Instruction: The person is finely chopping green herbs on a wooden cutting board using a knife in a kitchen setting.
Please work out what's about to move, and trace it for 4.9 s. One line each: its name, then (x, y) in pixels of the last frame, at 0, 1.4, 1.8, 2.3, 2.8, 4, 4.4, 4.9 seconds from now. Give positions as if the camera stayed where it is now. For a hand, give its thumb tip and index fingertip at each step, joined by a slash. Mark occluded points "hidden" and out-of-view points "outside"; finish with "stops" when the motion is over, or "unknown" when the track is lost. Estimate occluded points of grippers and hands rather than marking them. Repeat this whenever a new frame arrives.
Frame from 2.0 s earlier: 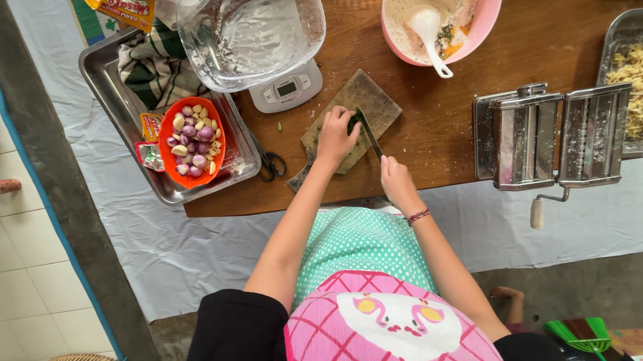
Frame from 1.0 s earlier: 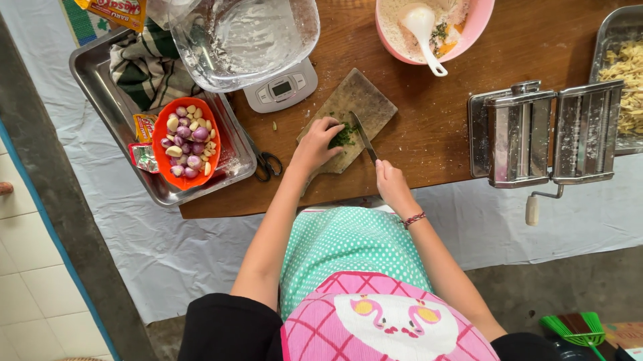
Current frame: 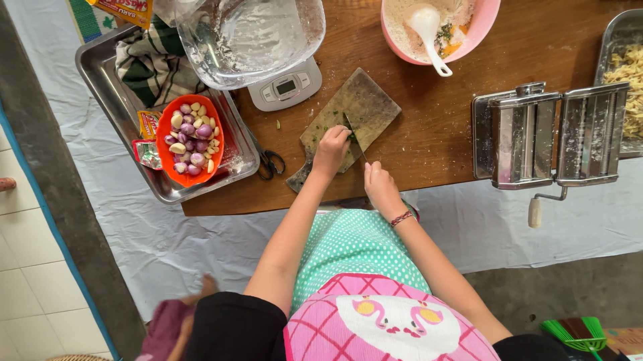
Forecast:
left hand: (347, 140)/(349, 133) (348, 142)/(347, 137) (348, 142)/(347, 137) (348, 142)/(347, 136) (347, 141)/(348, 133) (342, 136)/(344, 130) (338, 130)/(340, 125) (338, 129)/(341, 127)
right hand: (366, 166)/(371, 177) (362, 161)/(369, 172) (363, 162)/(370, 173) (371, 158)/(381, 168) (367, 156)/(374, 168) (365, 169)/(371, 179) (369, 163)/(375, 177) (362, 162)/(370, 170)

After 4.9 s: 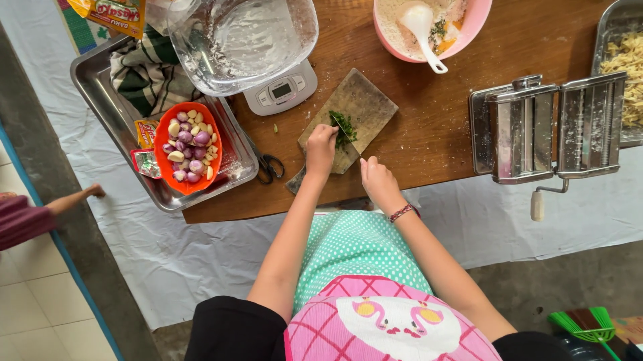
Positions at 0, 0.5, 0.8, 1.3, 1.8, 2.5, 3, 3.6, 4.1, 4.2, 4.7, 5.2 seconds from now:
kitchen knife with black handle: (352, 145) (361, 145) (365, 144) (358, 147) (355, 150) (355, 152) (348, 141) (352, 152) (352, 156) (351, 156) (351, 149) (362, 145)
left hand: (335, 131)/(339, 129) (333, 130)/(336, 101) (335, 132)/(343, 125) (339, 138)/(342, 126) (339, 136)/(340, 134) (336, 136)/(339, 134) (337, 136)/(339, 135) (335, 135)/(338, 135) (332, 137)/(334, 137) (333, 136)/(335, 136) (332, 135)/(332, 133) (336, 133)/(340, 127)
right hand: (360, 163)/(369, 171) (373, 165)/(376, 181) (377, 164)/(379, 179) (369, 166)/(371, 181) (363, 168)/(370, 179) (362, 172)/(370, 181) (356, 161)/(364, 170) (360, 171)/(367, 178) (361, 177)/(368, 184) (361, 177)/(367, 183) (362, 167)/(368, 175) (373, 165)/(376, 176)

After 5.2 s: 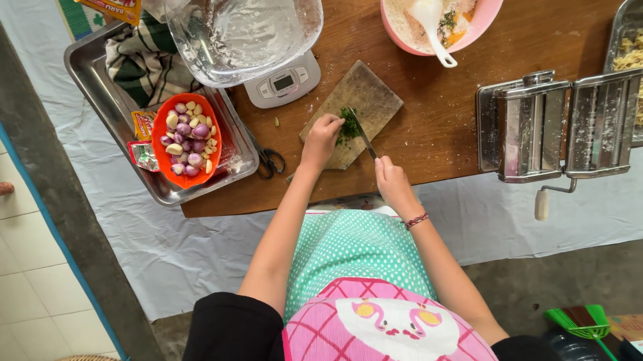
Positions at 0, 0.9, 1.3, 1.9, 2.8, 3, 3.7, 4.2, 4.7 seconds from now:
kitchen knife with black handle: (367, 140) (367, 134) (368, 137) (361, 134) (357, 139) (355, 133) (355, 138) (354, 143) (381, 132)
left hand: (340, 128)/(344, 122) (341, 120)/(341, 99) (354, 126)/(354, 114) (344, 127)/(348, 123) (343, 128)/(347, 126) (344, 127)/(347, 125) (340, 129)/(345, 126) (340, 128)/(341, 126) (365, 117)/(359, 111)
right hand: (377, 162)/(379, 173) (378, 157)/(378, 171) (379, 157)/(379, 172) (369, 153)/(373, 164) (366, 161)/(373, 169) (363, 154)/(369, 163) (365, 157)/(371, 168) (363, 163)/(369, 176) (390, 153)/(389, 170)

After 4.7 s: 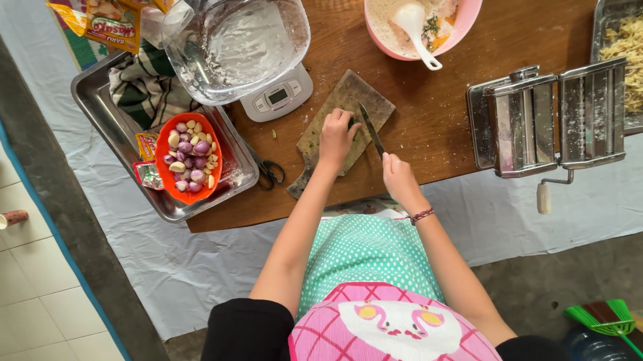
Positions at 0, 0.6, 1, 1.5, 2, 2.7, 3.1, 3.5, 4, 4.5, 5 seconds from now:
kitchen knife with black handle: (375, 136) (363, 141) stops
left hand: (358, 123)/(351, 118) (344, 124)/(347, 124) (340, 126)/(344, 125) (343, 124)/(343, 127) (339, 125)/(345, 122) (332, 127)/(334, 120) (342, 122)/(341, 120) stops
right hand: (385, 156)/(385, 173) (373, 161)/(375, 176) (370, 161)/(372, 176) (370, 161)/(373, 175) (370, 159)/(373, 173) (369, 157)/(375, 169) (367, 159)/(373, 171) (371, 157)/(374, 172) stops

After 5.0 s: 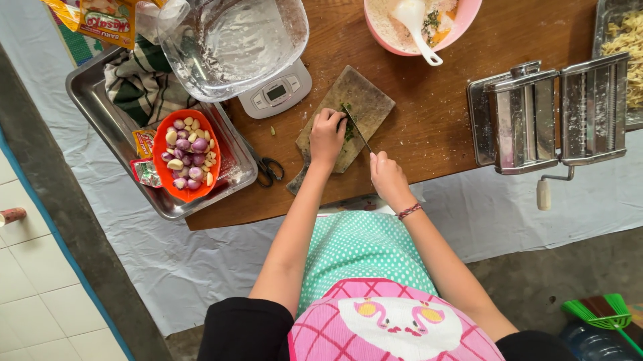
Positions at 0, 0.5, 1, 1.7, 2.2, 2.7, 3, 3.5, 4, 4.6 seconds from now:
kitchen knife with black handle: (361, 135) (366, 136) (368, 138) (353, 138) (379, 133) (384, 136) (382, 127) (376, 126) (376, 124) (363, 131)
left hand: (343, 118)/(343, 118) (339, 120)/(342, 118) (340, 105)/(344, 101) (338, 132)/(338, 128) (339, 117)/(337, 109) (341, 119)/(338, 117) (325, 123)/(329, 118) (321, 144)/(324, 138) (322, 148)/(320, 140) (335, 132)/(334, 124)
right hand: (372, 156)/(378, 168) (376, 153)/(381, 168) (379, 158)/(381, 174) (365, 156)/(374, 162) (395, 151)/(401, 157) (402, 152)/(408, 158) (399, 142)/(403, 151) (393, 142)/(397, 154) (392, 141)/(397, 152) (380, 145)/(382, 159)

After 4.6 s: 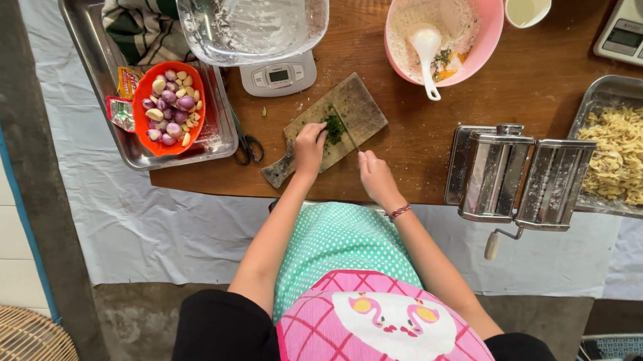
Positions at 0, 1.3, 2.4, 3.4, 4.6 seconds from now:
kitchen knife with black handle: (351, 136) (343, 137) (340, 140) (334, 144) (343, 145)
right hand: (362, 155)/(360, 169) (352, 156)/(358, 168) (350, 160)/(357, 174) (343, 164)/(352, 173) (355, 167)/(364, 178)

